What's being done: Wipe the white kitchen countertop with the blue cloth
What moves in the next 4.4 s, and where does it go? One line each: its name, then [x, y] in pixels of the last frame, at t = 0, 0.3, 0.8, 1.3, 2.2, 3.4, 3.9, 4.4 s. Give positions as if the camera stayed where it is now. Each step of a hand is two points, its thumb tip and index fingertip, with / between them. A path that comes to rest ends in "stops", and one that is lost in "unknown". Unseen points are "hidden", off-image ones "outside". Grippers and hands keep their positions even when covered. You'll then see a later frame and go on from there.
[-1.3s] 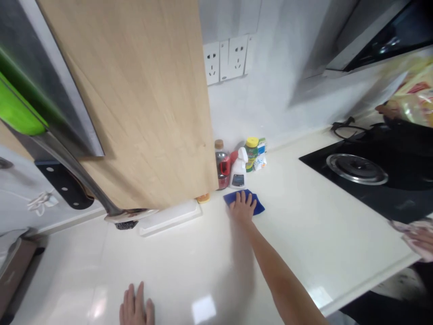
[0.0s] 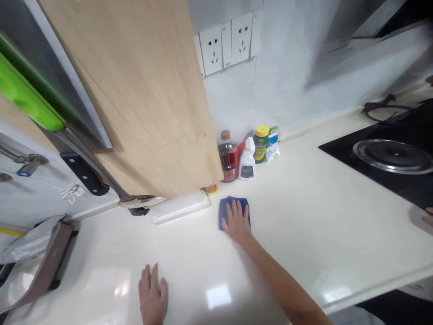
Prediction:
blue cloth: [234, 212] [231, 196] [232, 209] [213, 260] outside [117, 258] [127, 222] [127, 220]
left hand: [160, 280]/[155, 265] [159, 281]/[155, 265] [160, 283]/[155, 268] [161, 296]/[158, 277] outside [130, 257]/[125, 245] [138, 221]/[134, 211] [138, 218]/[136, 209]
right hand: [222, 219]/[226, 204] [222, 201]/[224, 188] [225, 214]/[227, 200] [207, 270]/[210, 249] outside/[105, 324] unknown

